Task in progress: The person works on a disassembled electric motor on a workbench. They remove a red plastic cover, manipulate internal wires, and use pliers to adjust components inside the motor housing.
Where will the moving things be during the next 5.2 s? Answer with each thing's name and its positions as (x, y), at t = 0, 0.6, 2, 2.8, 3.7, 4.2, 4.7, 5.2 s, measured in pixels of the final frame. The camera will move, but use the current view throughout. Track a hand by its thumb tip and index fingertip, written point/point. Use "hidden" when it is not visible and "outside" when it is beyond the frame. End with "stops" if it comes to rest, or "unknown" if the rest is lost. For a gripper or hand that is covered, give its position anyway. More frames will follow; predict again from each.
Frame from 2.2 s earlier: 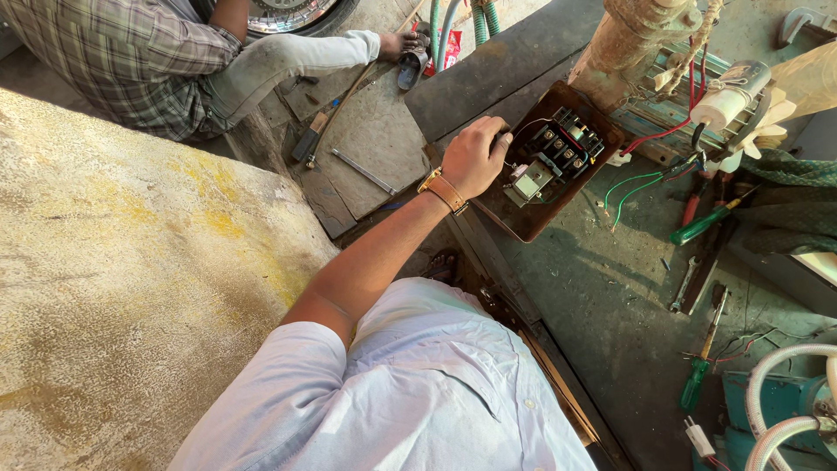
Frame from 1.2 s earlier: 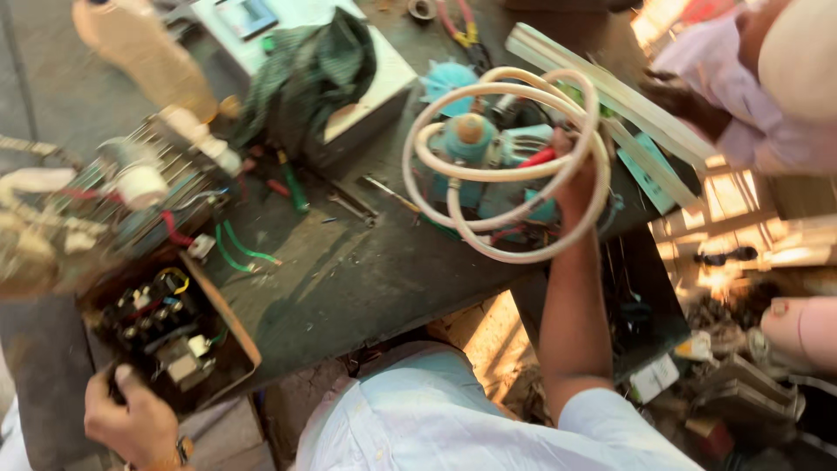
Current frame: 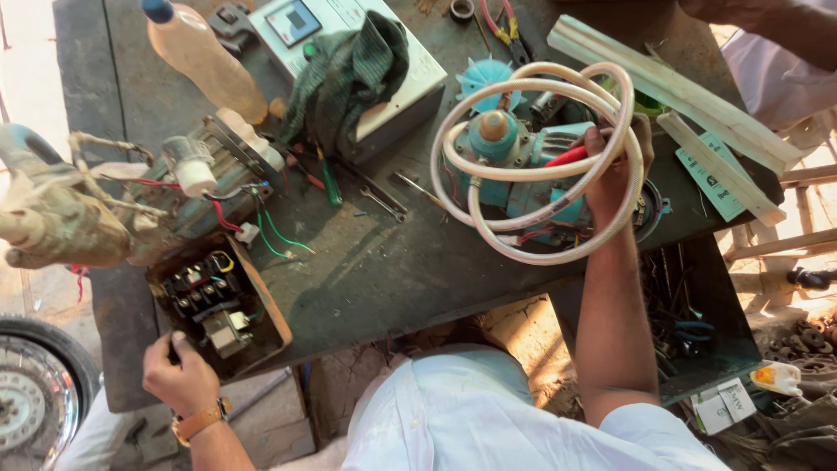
teal pump motor with red handle: (539, 167) (569, 165) (567, 169) (563, 182) (556, 190) stops
coiled white braided hose: (539, 160) (572, 150) (470, 115) (475, 140) (497, 169) stops
round metal motor end cover: (641, 209) (647, 210) (666, 203) (654, 208) (654, 199) stops
left hand: (179, 334)/(178, 333) (327, 322)/(292, 320) (450, 114)/(400, 89) (479, 157)/(453, 134) (429, 240)/(399, 206) (459, 264)/(456, 239) (463, 252)/(449, 234) (408, 228)/(384, 204)
right hand: (590, 130)/(602, 124) (600, 133)/(604, 120) (581, 150)/(577, 144) (556, 148)/(564, 159) (552, 151)/(553, 150) (552, 153)/(557, 153) (550, 152)/(563, 161) (555, 152)/(565, 160)

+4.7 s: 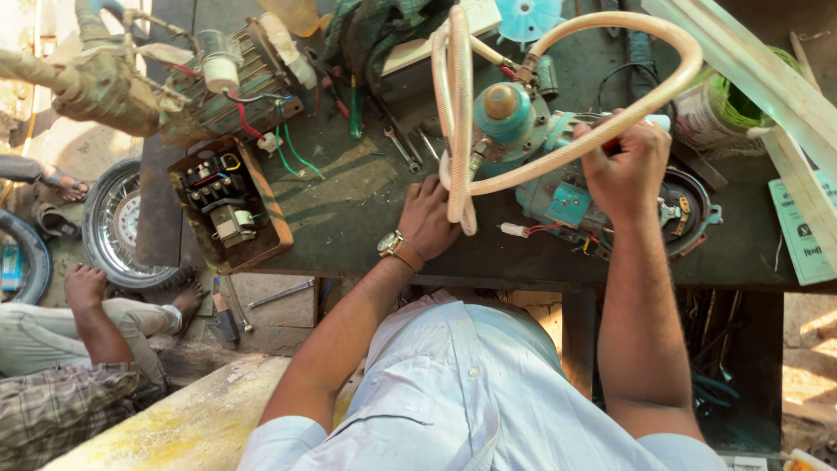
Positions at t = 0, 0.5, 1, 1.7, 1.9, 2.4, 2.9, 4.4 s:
coiled white braided hose: (481, 118) (481, 118) (481, 118) (481, 118) (481, 118) (481, 118) (481, 118) (451, 132)
green-handled screwdriver: (482, 188) (482, 188) (402, 158) (359, 147) (363, 152) (355, 156) (375, 126) (377, 127)
left hand: (468, 215)/(461, 193) (419, 175)/(402, 144) (414, 200)/(415, 187) (353, 175)/(367, 157) (359, 180)/(370, 163) (360, 179)/(365, 155) (392, 144)/(377, 114) (421, 222)/(420, 164)

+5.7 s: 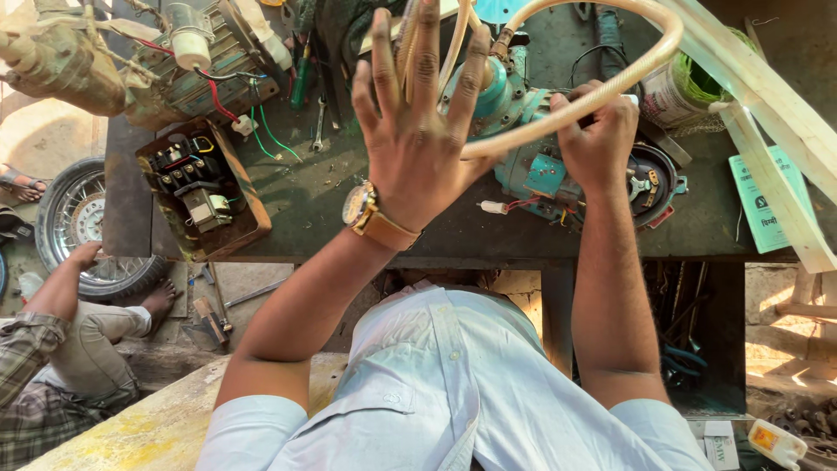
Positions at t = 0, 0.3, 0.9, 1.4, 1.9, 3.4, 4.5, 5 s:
coiled white braided hose: (438, 65) (396, 69) (386, 65) (391, 71) (384, 73) (381, 78) (376, 124) (371, 98)
left hand: (504, 146)/(474, 33) (400, 71)/(352, 4) (421, 90)/(323, 24) (412, 87)/(326, 27) (402, 89)/(319, 36) (409, 111)/(318, 56) (384, 165)/(306, 123) (376, 129)/(307, 90)
right hand: (555, 101)/(564, 111) (559, 102)/(569, 116) (484, 372)/(496, 397) (570, 424)/(566, 409) (591, 452)/(582, 466) (661, 127)/(649, 124) (520, 127)/(546, 127) (511, 118)/(549, 114)

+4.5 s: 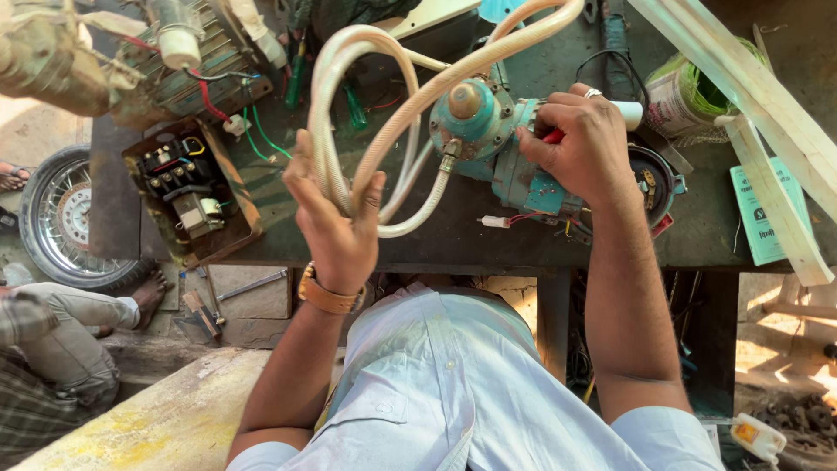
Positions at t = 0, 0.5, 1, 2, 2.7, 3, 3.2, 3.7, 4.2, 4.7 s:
coiled white braided hose: (373, 131) (369, 103) (368, 112) (366, 112) (368, 115) (369, 114) (370, 114) (368, 116) (366, 113) (365, 109)
left hand: (381, 177)/(300, 134) (373, 140)/(301, 100) (371, 152)/(298, 109) (367, 150)/(296, 111) (368, 154)/(295, 113) (369, 156)/(295, 115) (367, 155)/(294, 114) (365, 157)/(294, 116) (363, 158)/(291, 119) (375, 148)/(290, 107)
right hand: (521, 136)/(547, 136) (511, 126)/(551, 123) (537, 151)/(567, 131) (534, 121)/(542, 117) (512, 95)/(540, 121) (522, 87)/(535, 119) (518, 132)/(542, 130) (560, 180)/(537, 114) (546, 185)/(549, 123) (643, 169)/(663, 137)

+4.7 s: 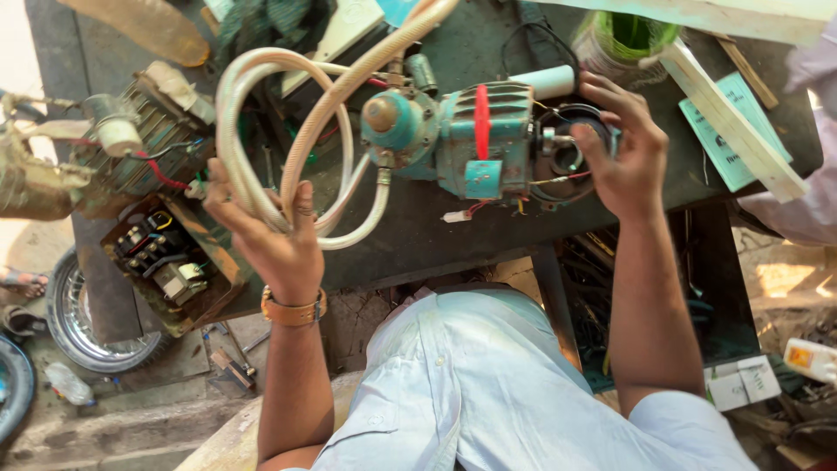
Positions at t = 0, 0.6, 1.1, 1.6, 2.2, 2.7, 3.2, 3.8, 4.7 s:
coiled white braided hose: (290, 144) (307, 136) stops
small red plastic cover: (609, 174) (625, 167) (616, 170) (624, 163) (634, 153) stops
left hand: (308, 178)/(214, 162) (504, 224)/(473, 190) (433, 125)/(408, 88) (435, 123)/(415, 98) (442, 116)/(421, 88) (441, 117)/(422, 93) (445, 119)/(431, 100) (584, 100)/(588, 80) (536, 118)/(540, 115)
right hand: (574, 127)/(585, 91) (616, 164)/(622, 144) (601, 171)/(596, 160) (601, 161)/(604, 153) (615, 138)/(599, 111) (619, 168)/(601, 140) (613, 166)/(594, 141) (615, 164)/(594, 137) (684, 191)/(719, 155)

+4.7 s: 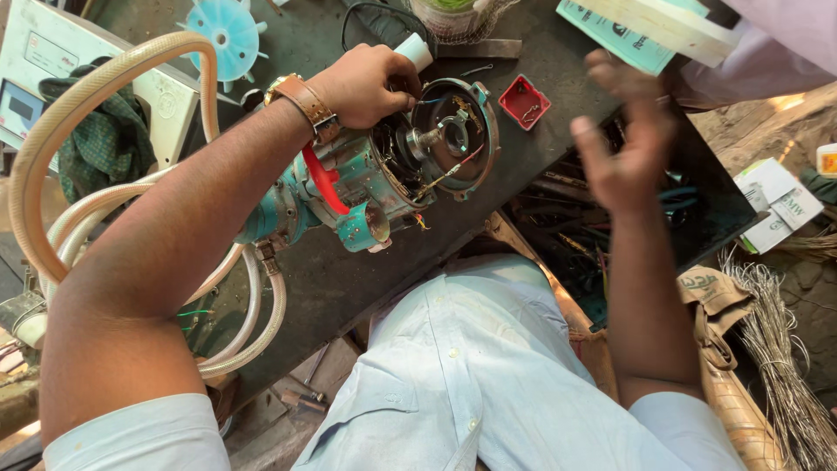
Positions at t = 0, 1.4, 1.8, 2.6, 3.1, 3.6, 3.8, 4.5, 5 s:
small red plastic cover: (524, 102) (525, 98) (524, 93) (529, 84) (530, 83) (530, 83) (531, 81) (532, 91) (532, 92)
left hand: (409, 102)/(415, 92) (374, 84)/(377, 89) (400, 110)/(399, 97) (398, 82)/(394, 64) (414, 81)/(426, 77) (418, 95)/(430, 69) (419, 103)/(436, 64) (422, 116)/(446, 68) (421, 93)/(418, 81)
right hand: (583, 123)/(598, 74) (526, 123)/(526, 117) (526, 117)/(528, 110) (523, 110)/(529, 99) (522, 107)/(529, 96) (521, 109)/(528, 96) (521, 108)/(527, 93) (522, 113)/(531, 84) (522, 114)/(530, 87)

